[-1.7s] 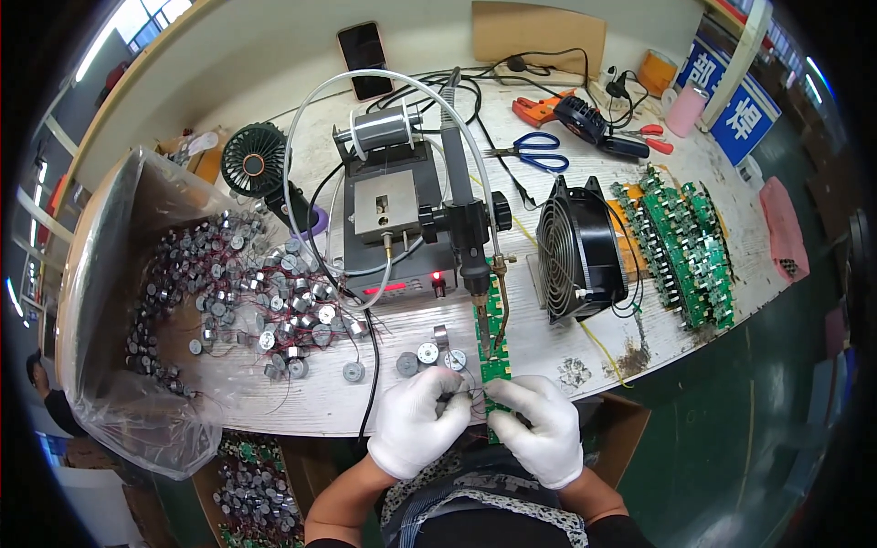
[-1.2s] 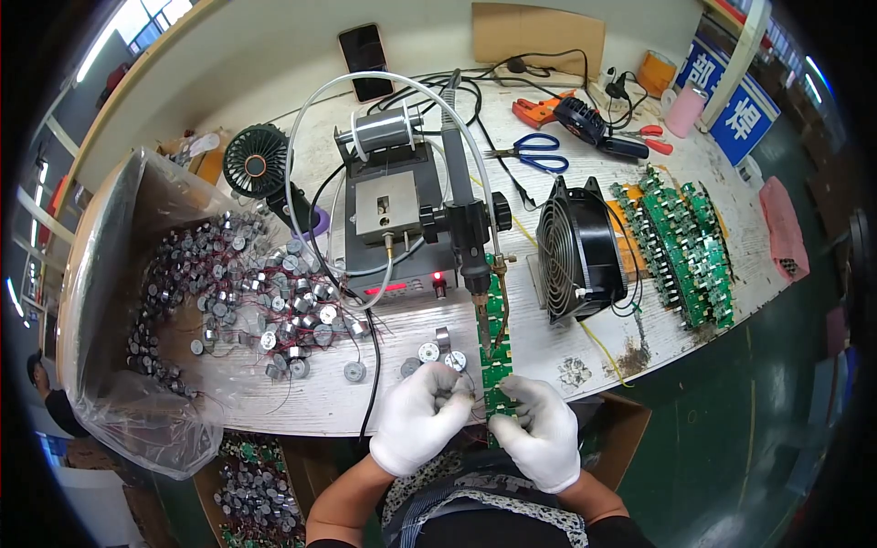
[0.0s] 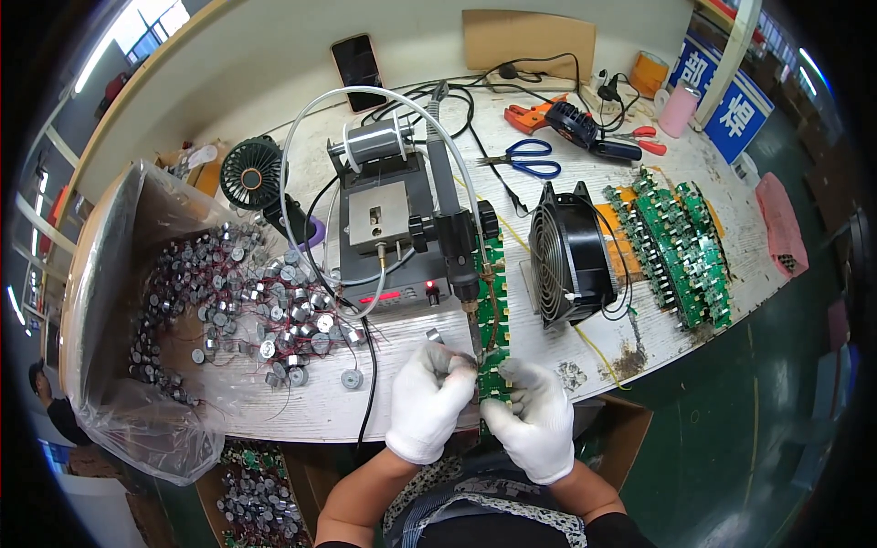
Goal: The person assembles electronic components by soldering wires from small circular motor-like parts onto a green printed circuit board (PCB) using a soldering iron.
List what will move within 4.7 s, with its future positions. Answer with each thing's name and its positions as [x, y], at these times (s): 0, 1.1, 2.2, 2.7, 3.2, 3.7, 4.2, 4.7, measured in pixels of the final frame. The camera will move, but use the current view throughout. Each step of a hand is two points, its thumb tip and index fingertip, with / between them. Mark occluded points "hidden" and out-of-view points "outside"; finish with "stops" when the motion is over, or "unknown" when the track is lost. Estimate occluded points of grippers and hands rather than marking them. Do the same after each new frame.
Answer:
long green circuit board strip: [493, 329] [491, 332] [482, 351] [479, 359] [479, 361] [478, 365] [479, 363] [487, 355]
small round wired motor: [351, 378] [351, 378] [351, 378] [385, 398] [425, 420] [414, 402] [404, 386] [410, 381]
left hand: [467, 365]/[462, 366] [466, 373]/[458, 369] [464, 381]/[457, 384] [352, 377]/[343, 364] [441, 421]/[410, 390] [411, 399]/[417, 389] [465, 411]/[465, 399] [459, 400]/[454, 395]
right hand: [484, 402]/[498, 368] [482, 408]/[499, 375] [485, 412]/[496, 378] [483, 414]/[492, 384] [482, 423]/[481, 402] [480, 422]/[480, 410] [481, 418]/[483, 401] [490, 416]/[492, 386]

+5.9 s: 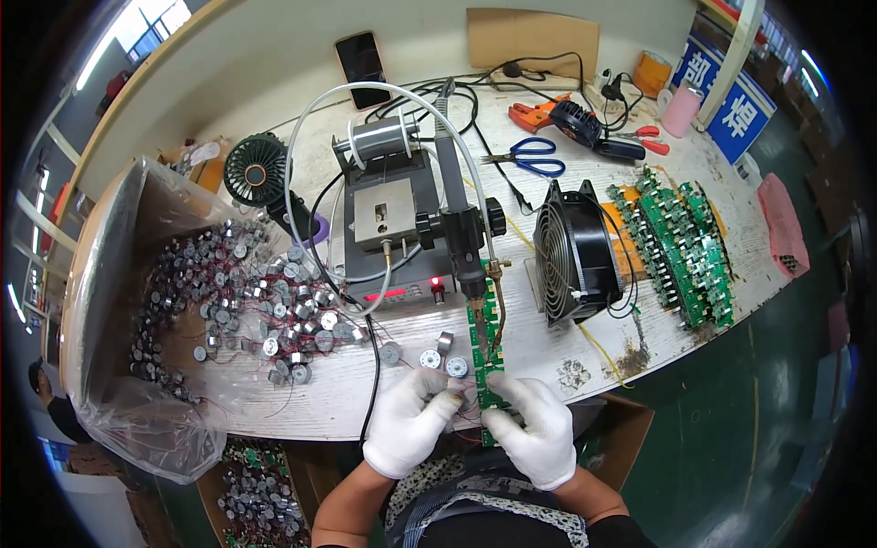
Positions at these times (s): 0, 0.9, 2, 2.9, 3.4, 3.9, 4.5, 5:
left hand: [454, 393]/[455, 389] [460, 394]/[456, 390] [469, 370]/[460, 374] [469, 366]/[466, 366] [470, 367]/[466, 364] [468, 371]/[460, 370] [465, 372]/[457, 374] [471, 365]/[461, 367]

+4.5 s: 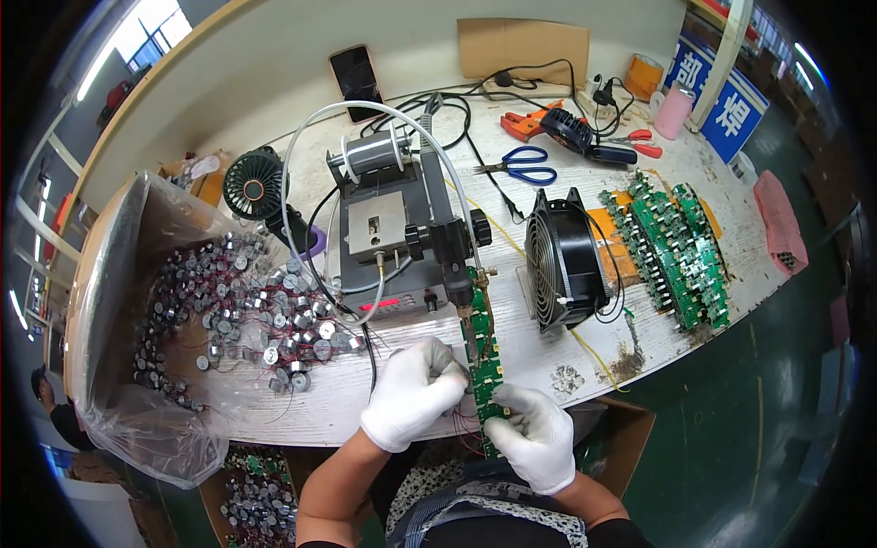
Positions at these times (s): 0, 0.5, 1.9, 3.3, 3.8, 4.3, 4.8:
long green circuit board strip: [484, 360] [490, 358] [481, 373] [476, 374] [480, 376] [496, 373] [497, 379]
left hand: [460, 378]/[452, 380] [465, 372]/[456, 374] [457, 377]/[452, 375] [459, 393]/[460, 394] [463, 392]/[463, 391] [475, 411]/[475, 399] [356, 354]/[350, 350]
right hand: [487, 424]/[495, 395] [491, 422]/[502, 392] [490, 422]/[495, 388] [494, 357]/[496, 340] [499, 357]/[497, 345] [493, 419]/[520, 351] [505, 415]/[513, 364]

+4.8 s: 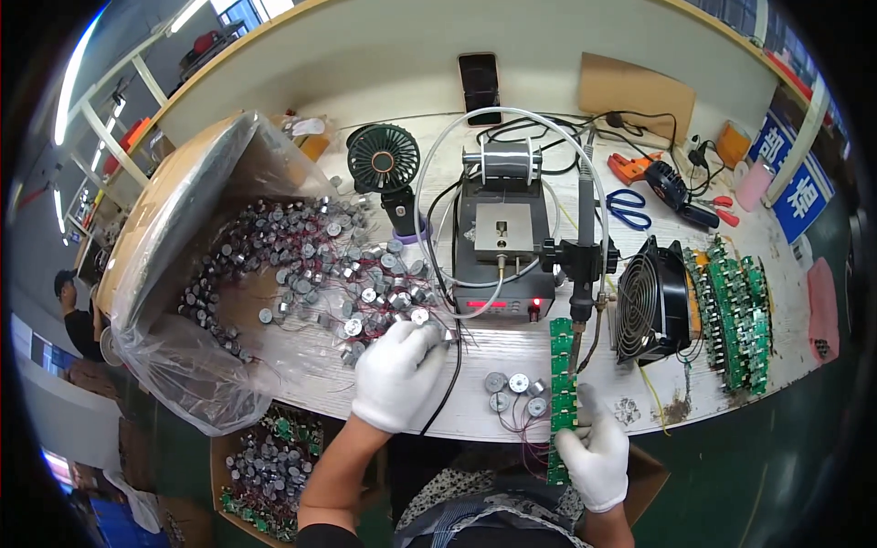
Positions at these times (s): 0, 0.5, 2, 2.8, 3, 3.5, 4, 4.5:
small round wired motor: [432, 333] [465, 402] hidden hidden hidden hidden [490, 378] hidden
left hand: [444, 346]/[440, 340] [470, 411]/[467, 400] [468, 443]/[482, 428] [483, 458]/[507, 439] [474, 451]/[497, 432] [511, 421]/[525, 411] [529, 415]/[530, 406] [532, 407]/[526, 401]
right hand: [563, 433]/[580, 388] [555, 439]/[553, 426] [541, 442]/[551, 422] [561, 429]/[556, 419] [565, 427]/[559, 420] [546, 429]/[549, 418] [558, 429]/[564, 407] [556, 434]/[563, 410]

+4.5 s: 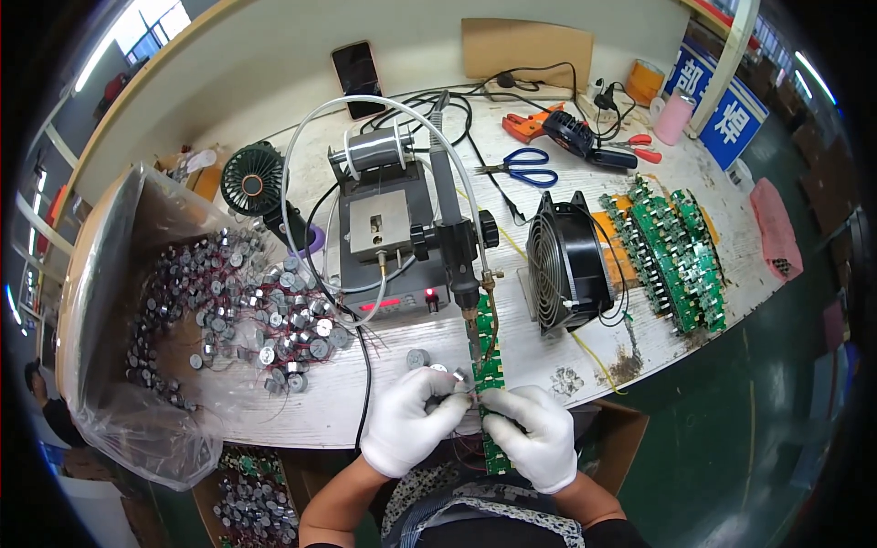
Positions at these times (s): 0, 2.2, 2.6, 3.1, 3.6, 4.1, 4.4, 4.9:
left hand: [461, 398]/[453, 394] [464, 377]/[454, 377] [463, 383]/[454, 382] [462, 383]/[454, 381] [467, 379]/[454, 378] [463, 385]/[452, 385] [461, 384]/[454, 388] [356, 351]/[350, 345]

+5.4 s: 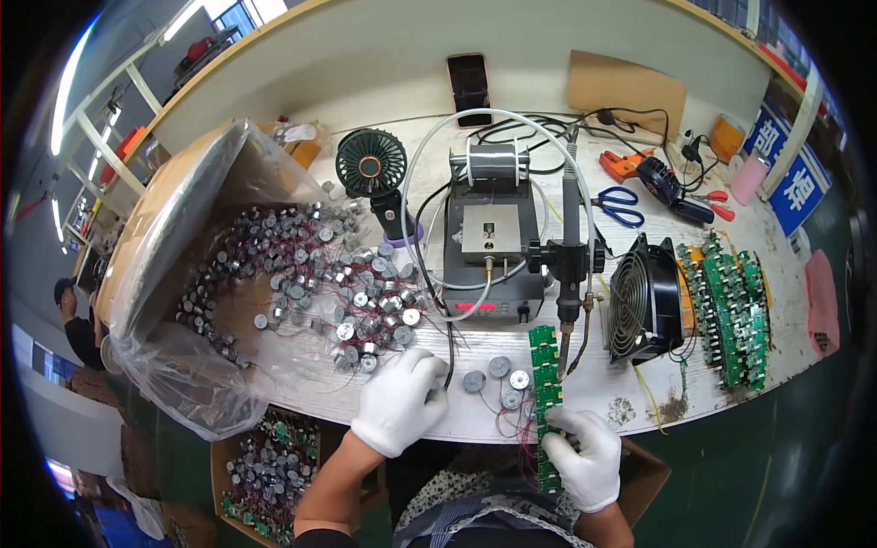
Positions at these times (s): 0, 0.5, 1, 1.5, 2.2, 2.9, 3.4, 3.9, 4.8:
small round wired motor: hidden [425, 388] [473, 418] [521, 444] hidden hidden [461, 386] [459, 386] hidden
left hand: [434, 387]/[440, 370] [414, 390]/[399, 381] [494, 442]/[495, 438] [522, 458]/[517, 427] [450, 408]/[466, 392] [512, 416]/[510, 409] [520, 415]/[516, 409] [517, 414]/[511, 406] [527, 394]/[521, 395]
right hand: [548, 438]/[552, 417] [551, 439]/[554, 417] [545, 443]/[546, 432] [535, 451]/[543, 425] [533, 441]/[538, 431] [543, 440]/[549, 414] [542, 441]/[549, 406] [540, 443]/[542, 415] [541, 456]/[547, 436]

